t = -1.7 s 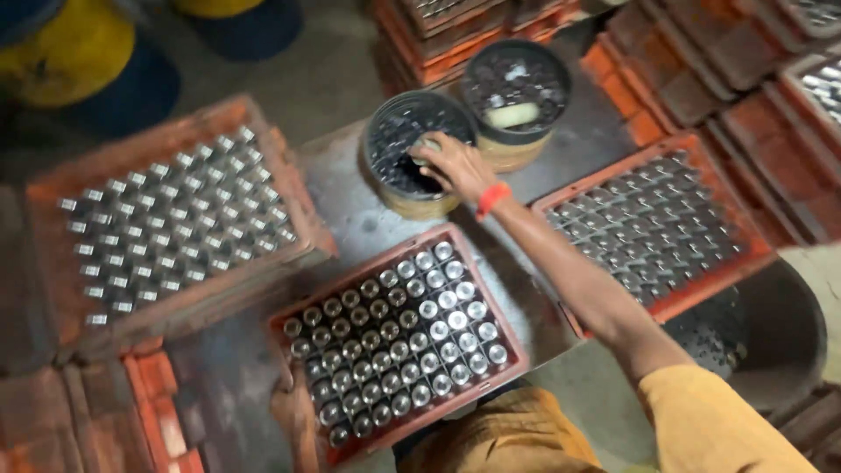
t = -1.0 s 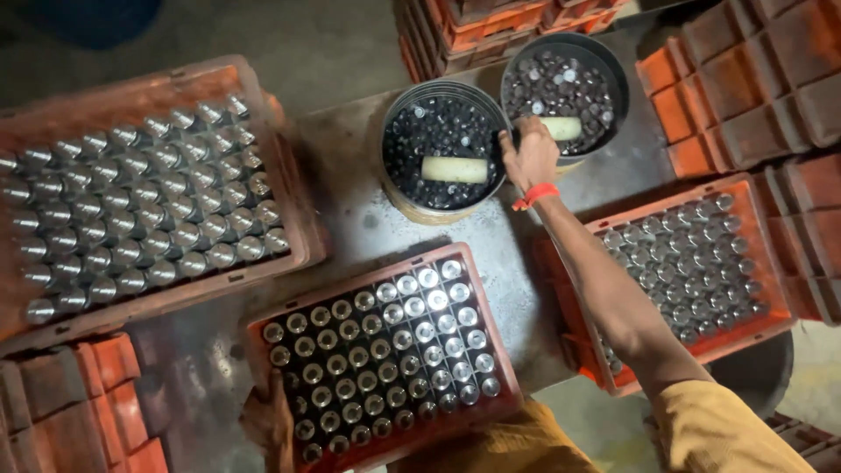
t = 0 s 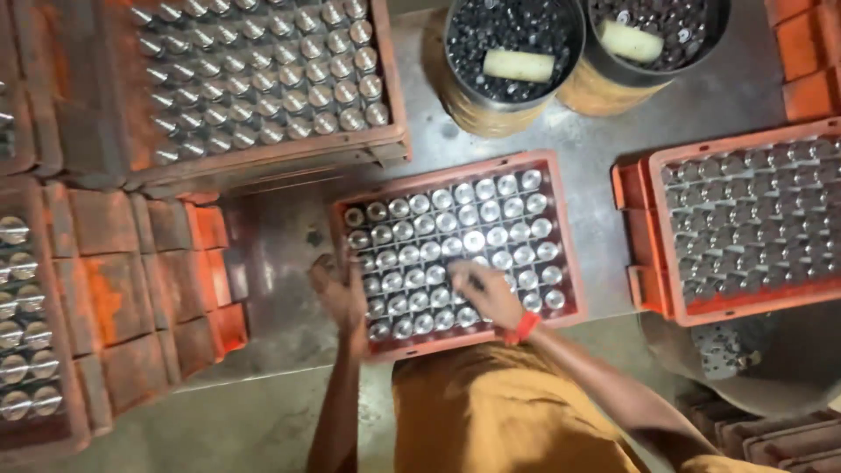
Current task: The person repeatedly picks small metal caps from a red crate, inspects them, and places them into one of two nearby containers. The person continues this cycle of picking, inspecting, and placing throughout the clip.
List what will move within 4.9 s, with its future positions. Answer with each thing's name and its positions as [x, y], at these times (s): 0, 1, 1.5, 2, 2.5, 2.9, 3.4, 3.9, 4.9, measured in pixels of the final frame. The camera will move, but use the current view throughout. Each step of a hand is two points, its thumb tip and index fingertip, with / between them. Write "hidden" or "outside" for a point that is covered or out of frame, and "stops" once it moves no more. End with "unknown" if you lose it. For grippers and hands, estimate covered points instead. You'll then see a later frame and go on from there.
left hand: [356, 257]/[337, 257] [356, 328]/[366, 319] [397, 333]/[392, 332] [370, 316]/[356, 304] unknown
right hand: [457, 276]/[455, 262] [436, 297]/[435, 283] [429, 320]/[418, 309] [483, 368]/[478, 359] [546, 403]/[556, 368] [551, 127]/[554, 109] [506, 88]/[505, 81] [467, 253]/[460, 248] [417, 336]/[404, 325]

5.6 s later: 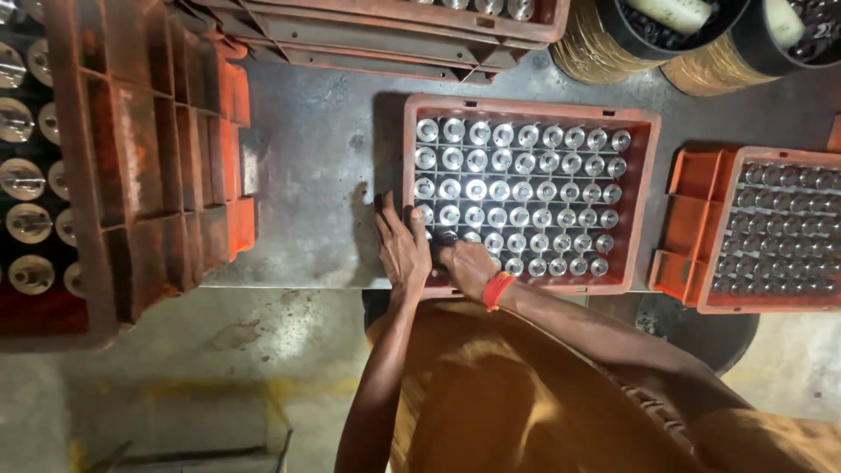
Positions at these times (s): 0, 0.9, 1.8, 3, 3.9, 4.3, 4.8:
steel cylinder: hidden [440, 261] [510, 279] hidden [445, 268] stops
steel cylinder: hidden hidden hidden hidden [502, 269] [523, 264] [507, 260]
left hand: [417, 210]/[388, 193] [438, 271]/[440, 253] [419, 262]/[433, 250] [479, 273]/[476, 262] [500, 268]/[513, 257] [521, 269]/[522, 253] [527, 277]/[533, 259]
right hand: [442, 271]/[451, 266] [462, 269]/[455, 259] [499, 283]/[499, 244] [507, 274]/[507, 264] [551, 274]/[549, 261] [586, 274]/[583, 260] [571, 280]/[564, 258]

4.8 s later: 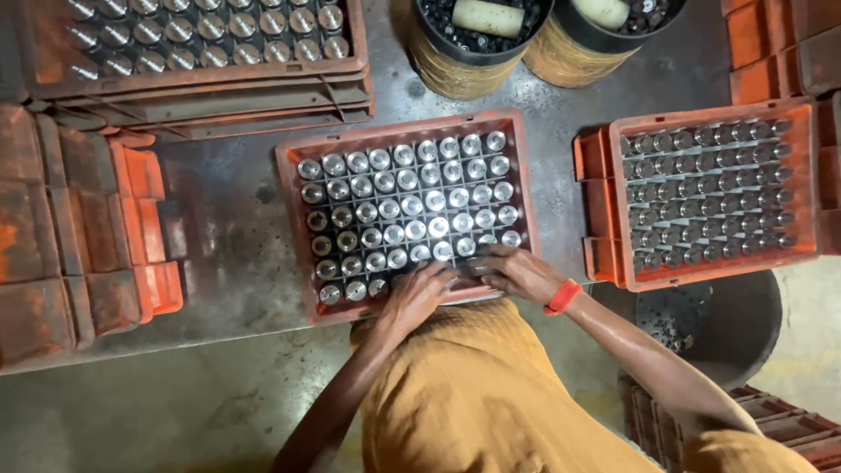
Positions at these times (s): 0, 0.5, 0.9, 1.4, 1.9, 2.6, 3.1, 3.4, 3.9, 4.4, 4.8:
steel cylinder: hidden [510, 263] [554, 260] [517, 258] [508, 262] stops
steel cylinder: hidden hidden hidden hidden hidden hidden hidden hidden [333, 240] [327, 258] [327, 239]
steel cylinder: hidden hidden hidden hidden hidden hidden hidden hidden [353, 238] [387, 250] [343, 235]
left hand: [449, 287]/[453, 267] [482, 266]/[481, 258] [492, 258]/[481, 246] [488, 280]/[492, 267] [341, 276]/[318, 255] [318, 272]/[314, 258] [347, 300]/[347, 271] [333, 263]/[323, 245] [342, 239]/[322, 230] [329, 247]/[311, 231] [331, 256]/[329, 240]
right hand: [489, 280]/[479, 260] [521, 264]/[501, 247] [561, 241]/[552, 224] [523, 273]/[515, 253] [359, 275]/[358, 259] [383, 259]/[388, 248] [372, 289]/[365, 263] [358, 254]/[355, 241] [351, 244]/[352, 232] [379, 233]/[385, 228] [357, 247]/[353, 229]

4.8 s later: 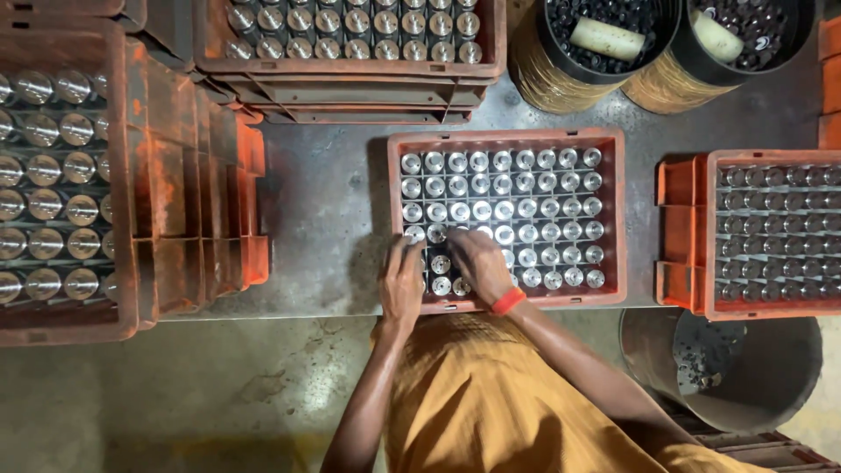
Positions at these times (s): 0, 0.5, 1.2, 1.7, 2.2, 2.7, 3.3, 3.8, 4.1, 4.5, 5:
steel cylinder: hidden hidden [436, 184] [436, 183] [482, 175] [437, 184] [436, 186] [435, 188] [435, 188] hidden hidden
steel cylinder: hidden hidden [411, 161] [411, 161] [411, 161] [411, 161] [412, 158] [410, 189] [411, 157] stops
steel cylinder: hidden hidden [434, 160] [434, 160] [434, 160] [434, 160] [434, 159] [467, 187] [434, 164] stops
steel cylinder: hidden hidden hidden hidden hidden hidden hidden hidden [456, 157] [454, 160] [448, 172]
steel cylinder: hidden hidden hidden hidden hidden hidden hidden hidden [481, 158] [479, 160] [524, 164]
left hand: [417, 251]/[418, 236] [422, 213]/[406, 205] [415, 240]/[423, 211] [409, 182]/[398, 161] [399, 178]/[394, 174] [414, 210]/[424, 185] [412, 149]/[399, 132] [414, 168]/[399, 155] [412, 195]/[421, 162] [464, 161]/[445, 142] [446, 160]/[439, 153]
right hand: [449, 246]/[446, 229] [441, 214]/[446, 204] [457, 227]/[448, 205] [425, 188]/[429, 173] [497, 145]/[486, 137] [452, 199]/[443, 180] [421, 157]/[428, 143] [459, 162]/[459, 153] [454, 190]/[447, 166] [467, 157]/[476, 139] [525, 152]/[527, 142]

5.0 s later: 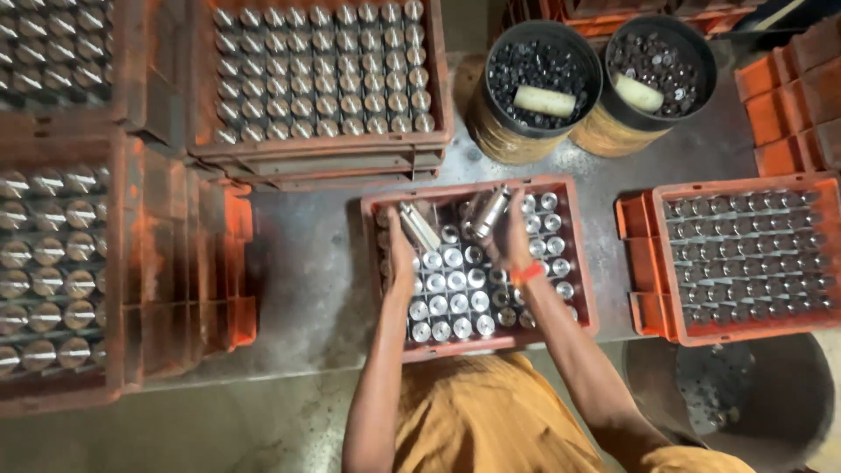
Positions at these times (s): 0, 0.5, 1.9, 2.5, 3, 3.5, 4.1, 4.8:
steel cylinder: [488, 213] [446, 213] stops
steel cylinder: hidden hidden [453, 256] [467, 270] [453, 257] stops
steel cylinder: hidden hidden hidden hidden [455, 279] [480, 296] [455, 280] [455, 280]
left hand: [417, 215]/[411, 210] [429, 234]/[425, 220] [439, 264]/[423, 253] [436, 273]/[428, 259] [442, 287]/[427, 274] [433, 284]/[424, 270] [447, 306]/[431, 295] [439, 330]/[440, 308]
right hand: [486, 203]/[488, 194] [456, 231]/[460, 212] [443, 255]/[454, 239] [460, 275]/[473, 257] [446, 282]/[464, 264] [468, 296]/[478, 280] [451, 307]/[460, 287] [468, 330]/[464, 306]

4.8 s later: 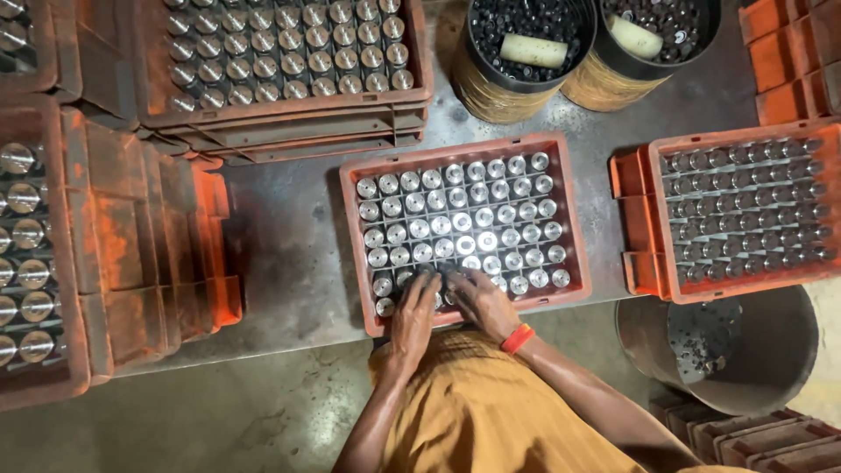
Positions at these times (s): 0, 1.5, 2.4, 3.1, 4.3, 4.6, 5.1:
steel cylinder: [455, 173] [452, 191] [452, 174] stops
steel cylinder: [476, 171] [486, 189] [474, 169] stops
steel cylinder: hidden hidden hidden hidden [483, 243] [480, 241] [507, 252]
left hand: [430, 299]/[430, 277] [454, 196]/[444, 181] [466, 202]/[451, 190] [447, 223]/[450, 209] [459, 254]/[453, 240] [466, 247]/[448, 240] [457, 257]/[444, 248]
right hand: [459, 297]/[455, 273] [484, 196]/[485, 172] [488, 197]/[491, 185] [490, 220]/[486, 204] [494, 245]/[492, 230] [476, 247]/[478, 235] [497, 260]/[500, 246]

